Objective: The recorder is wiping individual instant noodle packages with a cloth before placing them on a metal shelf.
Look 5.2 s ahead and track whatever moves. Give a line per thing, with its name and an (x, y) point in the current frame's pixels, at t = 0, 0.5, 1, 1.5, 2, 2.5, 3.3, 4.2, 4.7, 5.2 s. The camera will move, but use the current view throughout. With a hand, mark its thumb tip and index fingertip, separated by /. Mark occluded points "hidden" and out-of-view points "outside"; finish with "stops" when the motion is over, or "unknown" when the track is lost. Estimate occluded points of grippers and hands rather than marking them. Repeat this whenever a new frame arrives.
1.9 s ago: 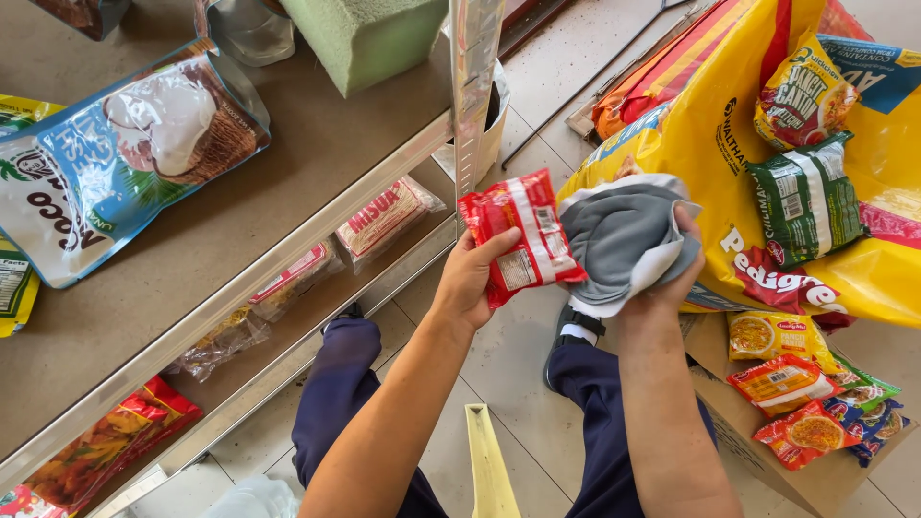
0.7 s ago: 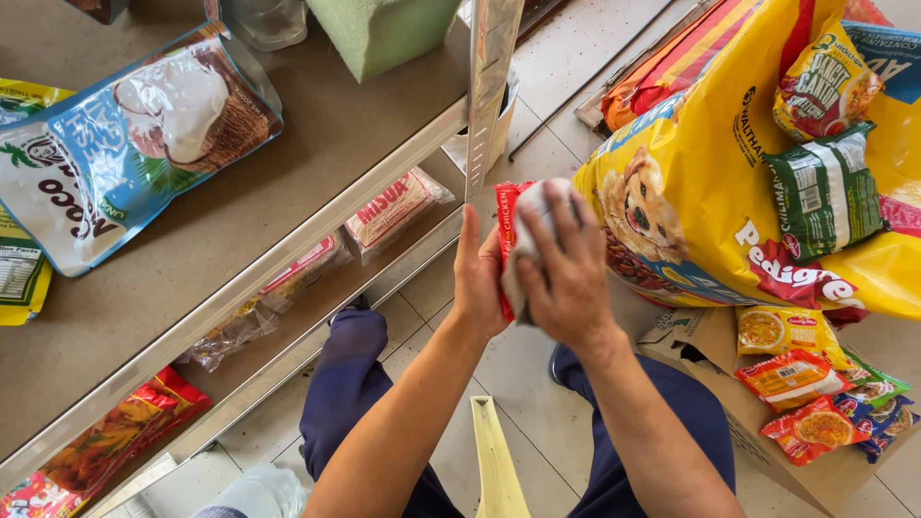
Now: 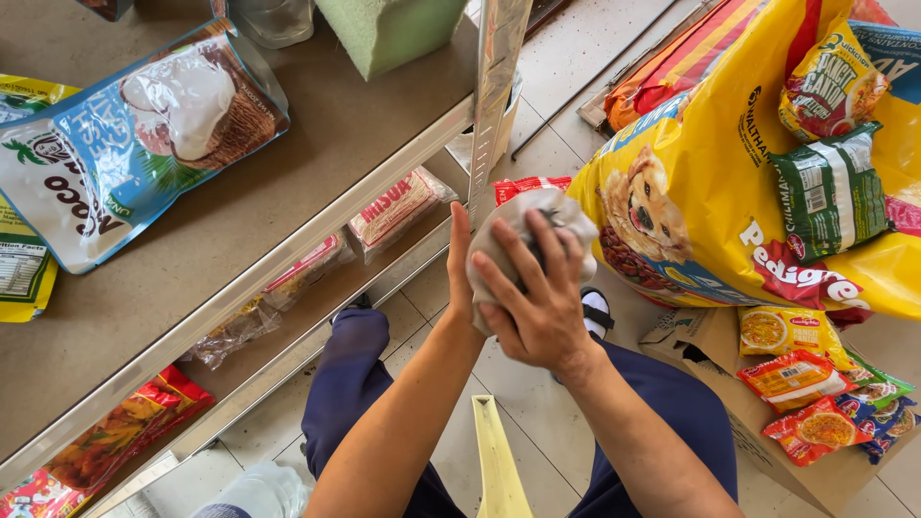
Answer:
red chicken noodle packet: (530, 237) (520, 245) (529, 250) (526, 253) (521, 259) (516, 251) (520, 257) (518, 257) (555, 254) (530, 248)
grey cloth: (530, 252) (531, 245) (562, 236) (556, 237) (536, 241) (525, 243) (548, 245) (549, 248) (578, 283) (611, 243)
left hand: (444, 213)/(530, 210) (447, 210)/(537, 202) (456, 212)/(546, 205) (464, 213)/(545, 209) (460, 217)/(541, 214) (444, 214)/(526, 208) (461, 215)/(541, 207) (486, 230)/(527, 220) (567, 261)/(529, 211) (527, 233)/(509, 212)
right hand: (486, 298)/(486, 248) (509, 277)/(532, 214) (551, 239)/(571, 189) (532, 247)/(558, 192) (516, 262)/(533, 207) (501, 277)/(505, 227) (528, 259)/(541, 207) (539, 250)/(552, 201) (603, 217)/(567, 203) (659, 213)/(619, 191)

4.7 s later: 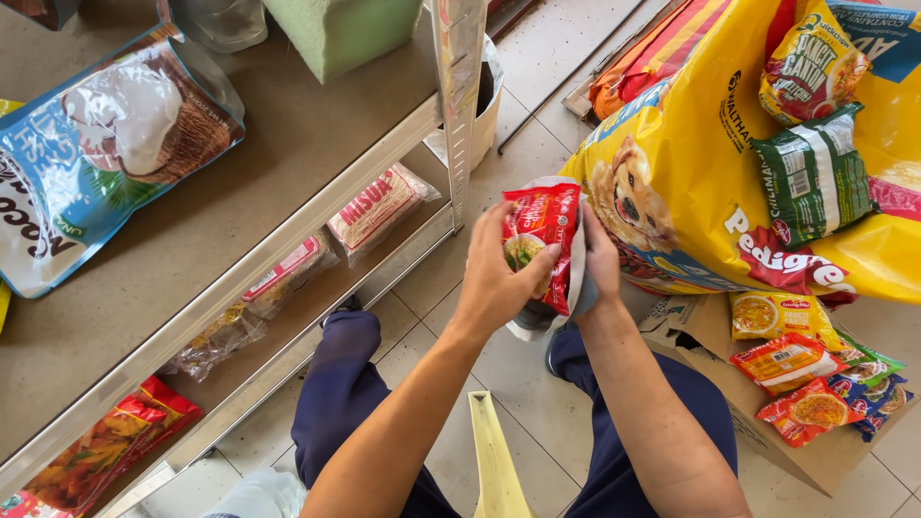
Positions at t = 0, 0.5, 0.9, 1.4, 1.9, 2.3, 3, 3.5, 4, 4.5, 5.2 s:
red chicken noodle packet: (543, 245) (517, 240) (499, 257) (497, 253) (509, 248) (513, 253) (512, 244) (509, 240) (478, 295) (438, 448) outside
grey cloth: (567, 273) (598, 231) (524, 228) (516, 238) (523, 243) (542, 238) (521, 244) (516, 245) (511, 322) outside outside
left hand: (554, 251)/(514, 203) (512, 226)/(494, 204) (481, 208)/(529, 205) (457, 206)/(519, 201) (453, 205)/(520, 204) (467, 207)/(532, 206) (464, 209)/(528, 208) (462, 210)/(524, 206) (426, 277)/(482, 257) (359, 467)/(448, 406) outside/(392, 497)
right hand: (590, 205)/(553, 192) (645, 198)/(604, 178) (512, 255)/(509, 211) (498, 270)/(496, 226) (491, 280)/(491, 233) (520, 247)/(540, 195) (488, 279)/(489, 229) (485, 283)/(488, 231) (453, 354)/(457, 294) outside outside

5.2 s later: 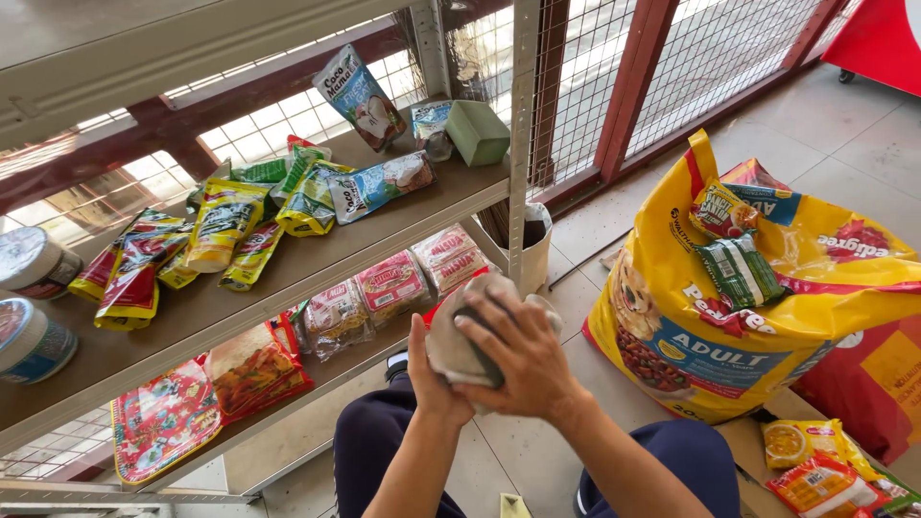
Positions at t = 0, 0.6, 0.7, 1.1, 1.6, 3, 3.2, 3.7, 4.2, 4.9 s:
red chicken noodle packet: (463, 319) (492, 351) (485, 349) (484, 335) (488, 326) (489, 332) (509, 339) (527, 337) (522, 319) (562, 297)
grey cloth: (482, 334) (517, 318) (503, 326) (508, 324) (533, 330) (502, 346) (532, 332) (553, 327) (552, 342) (597, 332)
left hand: (414, 319)/(469, 298) (445, 315)/(498, 297) (449, 315)/(499, 299) (431, 310)/(489, 292) (459, 311)/(494, 291) (468, 306)/(501, 295) (484, 310)/(520, 296) (504, 307)/(544, 299) (499, 297)/(524, 292) (531, 299)/(504, 271)
right hand: (456, 378)/(465, 313) (493, 349)/(511, 289) (483, 364)/(501, 300) (486, 353)/(504, 298) (523, 318)/(534, 280) (497, 365)/(494, 311) (530, 323)/(520, 284) (547, 328)/(546, 285) (561, 325)/(544, 313) (589, 295)/(579, 279)

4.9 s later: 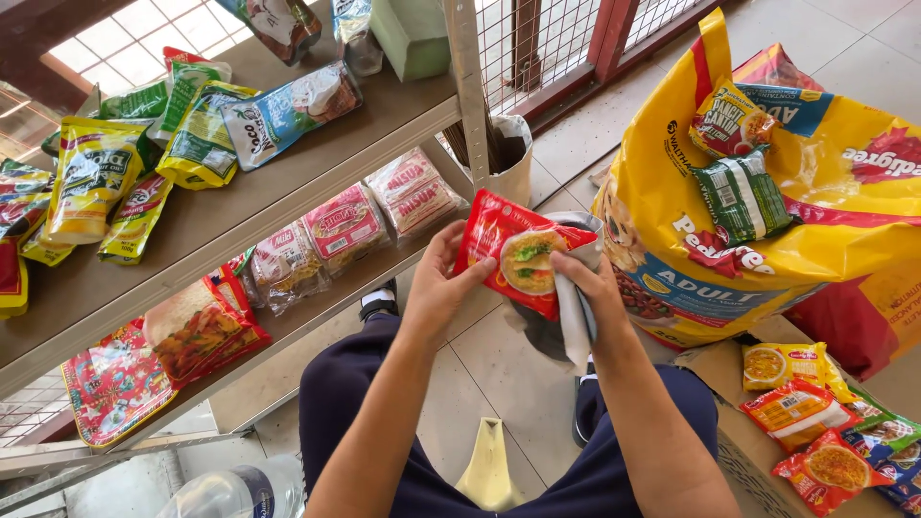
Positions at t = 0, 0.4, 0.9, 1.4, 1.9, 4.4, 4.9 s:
red chicken noodle packet: (524, 255) (531, 257) (543, 264) (515, 330) (497, 234) hidden hidden
grey cloth: (564, 299) (590, 288) (607, 283) (577, 301) (549, 319) (577, 287) (593, 335)
dark green noodle packet: (743, 197) (743, 197) (743, 197) (743, 197) (743, 197) (743, 197) (714, 223)
left hand: (486, 259)/(457, 221) (485, 236)/(501, 240) (484, 237)/(505, 246) (524, 321)/(526, 312) (497, 255)/(486, 214) (509, 28)/outside (709, 244)/(752, 230)
right hand: (555, 256)/(545, 232) (578, 240)/(572, 230) (594, 233)/(593, 225) (548, 265)/(541, 262) (552, 264)/(543, 244) (560, 244)/(566, 245) (564, 276)/(569, 252)

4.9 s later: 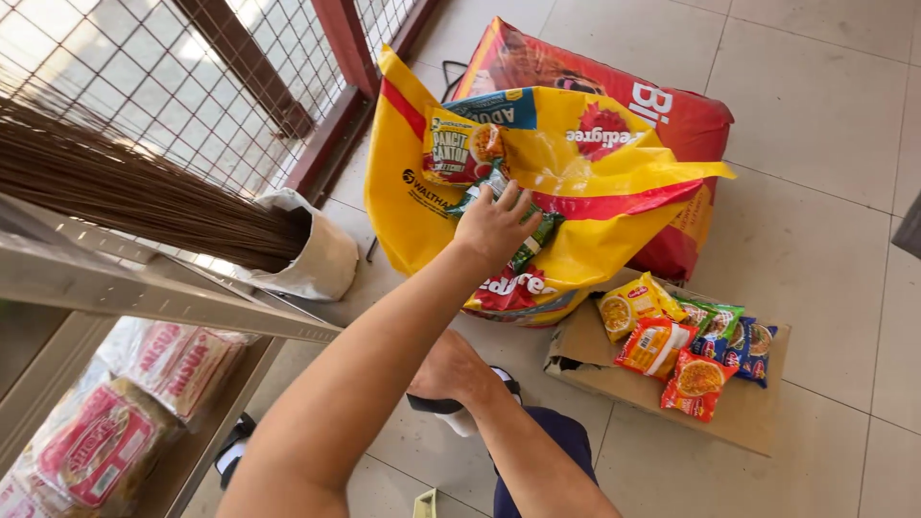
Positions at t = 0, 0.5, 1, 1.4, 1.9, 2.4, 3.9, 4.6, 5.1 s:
grey cloth: (443, 407) (437, 397) (447, 383) (447, 363) (443, 362) (452, 371) (358, 393) (347, 392) (343, 395)
yellow Pancit Canton packet: (465, 148) (465, 148) (465, 148) (465, 148) (465, 148) (471, 164) (301, 373) (294, 364) (294, 387)
dark green noodle packet: (507, 219) (528, 229) (535, 216) (509, 222) (499, 241) stops
left hand: (513, 240)/(539, 210) (515, 261)/(524, 214) (559, 282)/(569, 227) (492, 263)/(526, 204) (513, 198)/(479, 160) (465, 187)/(449, 194) (259, 400)/(273, 401) (249, 401)/(254, 401) (259, 385)/(279, 372)
right hand: (385, 367)/(380, 335) (394, 371)/(392, 340) (409, 336)/(409, 312) (410, 346)/(424, 304) (407, 346)/(415, 303) (406, 358)/(407, 316) (310, 371)/(316, 331) (308, 358)/(321, 332) (300, 380)/(305, 363)

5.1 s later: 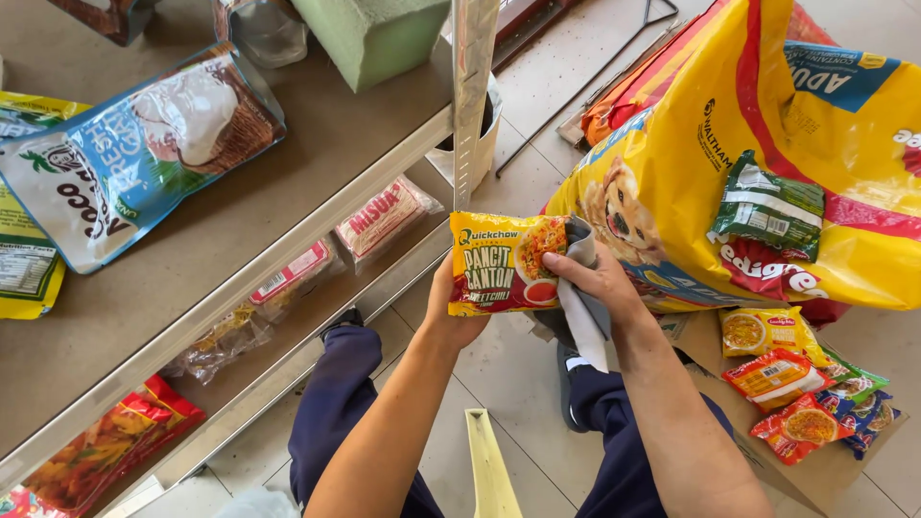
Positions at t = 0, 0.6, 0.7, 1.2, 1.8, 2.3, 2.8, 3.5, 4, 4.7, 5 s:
grey cloth: (581, 292) (586, 265) (582, 271) (588, 264) (495, 284) (495, 277) (508, 258) (493, 270) (517, 259) (483, 293) (525, 245)
yellow Pancit Canton packet: (508, 263) (500, 272) (502, 273) (503, 266) (499, 258) (489, 266) (482, 270) (482, 270) (483, 270) (487, 253) (481, 265)
left hand: (467, 245)/(494, 241) (451, 248)/(496, 234) (454, 248)/(501, 236) (451, 245)/(501, 230) (451, 238)/(499, 226) (446, 235)/(501, 212) (442, 238)/(503, 222) (462, 254)/(507, 236) (449, 240)/(508, 226) (437, 236)/(495, 215) (432, 236)/(496, 223)
right hand: (549, 259)/(537, 244) (577, 237)/(576, 229) (556, 250)/(559, 229) (575, 234)/(579, 222) (461, 352)/(479, 269) (472, 334)/(492, 260) (489, 297)/(507, 235) (470, 322)/(478, 256) (493, 293)/(508, 236) (453, 353)/(450, 293) (498, 278)/(523, 221)

